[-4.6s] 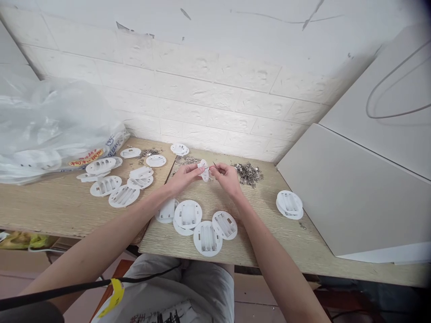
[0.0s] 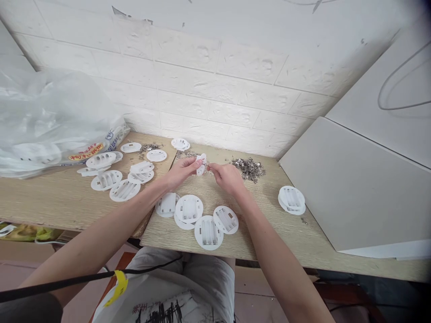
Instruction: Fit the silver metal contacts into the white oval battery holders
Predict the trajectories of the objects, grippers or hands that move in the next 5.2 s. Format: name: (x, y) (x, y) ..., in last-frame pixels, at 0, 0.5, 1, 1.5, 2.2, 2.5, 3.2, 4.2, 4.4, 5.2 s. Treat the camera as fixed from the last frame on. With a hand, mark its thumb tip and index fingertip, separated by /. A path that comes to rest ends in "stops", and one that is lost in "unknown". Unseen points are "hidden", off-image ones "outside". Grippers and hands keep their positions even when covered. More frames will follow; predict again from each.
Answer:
thin metal pick tool: (207, 166) (208, 166) (209, 165) (217, 161) (219, 157) (215, 159) (212, 162) (218, 160) (219, 160) (214, 161)
left hand: (202, 160)/(206, 168) (203, 161)/(207, 167) (205, 160)/(210, 164) (209, 168)/(213, 159) (205, 162)/(207, 152) (204, 163)/(204, 160) (208, 164)/(204, 168) (207, 172)/(211, 158) stops
right hand: (214, 168)/(208, 169) (214, 170)/(207, 168) (213, 167)/(209, 171) (212, 163)/(211, 165) (212, 161)/(215, 165) (209, 161)/(211, 165) (206, 165)/(208, 169) (212, 163)/(213, 167) (213, 163)/(214, 167) (208, 162)/(212, 172)

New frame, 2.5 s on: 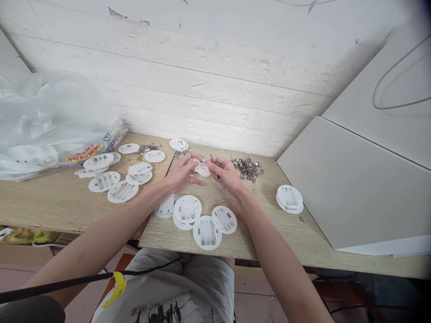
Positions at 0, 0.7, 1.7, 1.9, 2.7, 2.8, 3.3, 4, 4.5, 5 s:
white oval battery holder: (202, 169) (198, 172) (203, 167) (205, 168) (201, 167) (200, 166) (191, 161) (193, 164) stops
thin metal pick tool: (213, 160) (209, 162) (215, 160) (217, 160) (212, 162) (210, 163) (203, 165) stops
left hand: (202, 163)/(202, 160) (206, 165)/(202, 168) (205, 172)/(208, 159) (208, 172)/(212, 160) (205, 170)/(210, 160) (203, 169)/(209, 163) (191, 154)/(197, 157) (193, 157)/(201, 158) stops
right hand: (207, 162)/(209, 166) (204, 165)/(206, 169) (209, 163)/(211, 168) (211, 164)/(212, 167) (206, 163)/(210, 173) (205, 163)/(210, 174) (206, 166)/(201, 169) (206, 168)/(206, 178) stops

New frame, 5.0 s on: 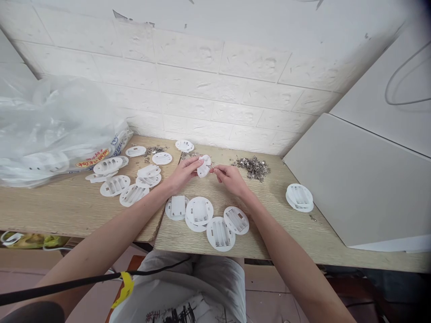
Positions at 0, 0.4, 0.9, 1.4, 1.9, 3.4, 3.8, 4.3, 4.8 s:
left hand: (205, 161)/(210, 160) (205, 160)/(211, 160) (206, 161)/(211, 159) (205, 161)/(212, 159) (205, 161)/(211, 159) (206, 163)/(212, 160) (211, 169)/(216, 163) (211, 172)/(215, 162) (210, 169)/(213, 162)

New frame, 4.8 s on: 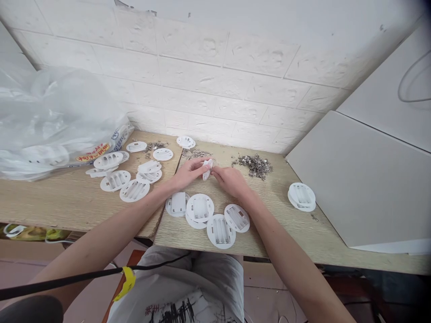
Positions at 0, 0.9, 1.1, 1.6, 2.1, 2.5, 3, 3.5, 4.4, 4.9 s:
thin metal pick tool: hidden (212, 167) (212, 167) (213, 166) (213, 166) (213, 166) (213, 167) (214, 167) (215, 168) (223, 161)
left hand: (212, 166)/(214, 158) (208, 160)/(212, 163) (208, 159)/(212, 161) (206, 157)/(212, 158) (205, 156)/(211, 159) (205, 155)/(211, 158) (206, 157)/(211, 160) (212, 170)/(217, 165) stops
right hand: (213, 172)/(212, 173) (217, 170)/(211, 171) (217, 170)/(210, 171) (217, 169)/(209, 170) (217, 169)/(208, 170) (217, 168)/(210, 174) (217, 168)/(212, 176) (218, 170)/(212, 175) (217, 169)/(215, 175) (215, 164)/(219, 167)

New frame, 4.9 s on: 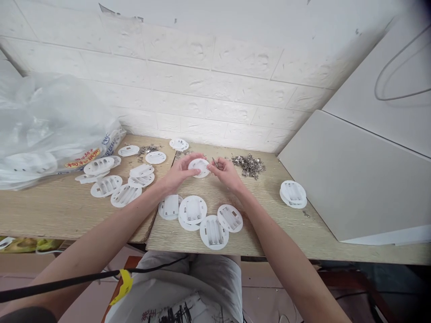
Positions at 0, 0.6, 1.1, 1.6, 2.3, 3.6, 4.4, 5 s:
white oval battery holder: (199, 168) (209, 177) (205, 174) (202, 173) (200, 174) (199, 190) (199, 179) (190, 163)
left hand: (203, 170)/(205, 157) (195, 174)/(202, 173) (193, 173)/(200, 169) (199, 170)/(199, 167) (199, 169)/(197, 168) (195, 188)/(195, 187) (200, 179)/(201, 178) (195, 162)/(196, 161)
right hand: (207, 166)/(211, 169) (208, 174)/(210, 168) (203, 176)/(203, 171) (204, 166)/(203, 174) (203, 168)/(202, 174) (211, 164)/(208, 165) stops

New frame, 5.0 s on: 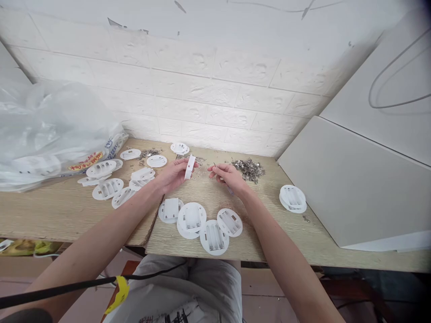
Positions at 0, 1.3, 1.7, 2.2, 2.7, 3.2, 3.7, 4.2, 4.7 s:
white oval battery holder: (191, 167) (195, 173) (198, 173) (200, 172) (199, 176) (195, 177) (195, 177) (198, 178) (200, 177)
thin metal pick tool: (215, 167) (215, 166) (214, 169) (214, 169) (214, 170) (241, 166) (243, 165) (237, 160) (214, 163)
left hand: (195, 166)/(196, 165) (195, 168)/(192, 162) (195, 165)/(193, 163) (195, 169)/(193, 162) (199, 171)/(198, 168) (197, 169)/(196, 167) (197, 169)/(196, 167) (199, 172)/(198, 170) (196, 177)/(204, 165)
right hand: (211, 168)/(208, 171) (213, 165)/(206, 170) (208, 172)/(207, 175) (208, 172)/(209, 176) (209, 170)/(211, 179) (241, 170)/(241, 167) (244, 168)/(241, 169) (235, 165)/(232, 164) (211, 170)/(208, 170)

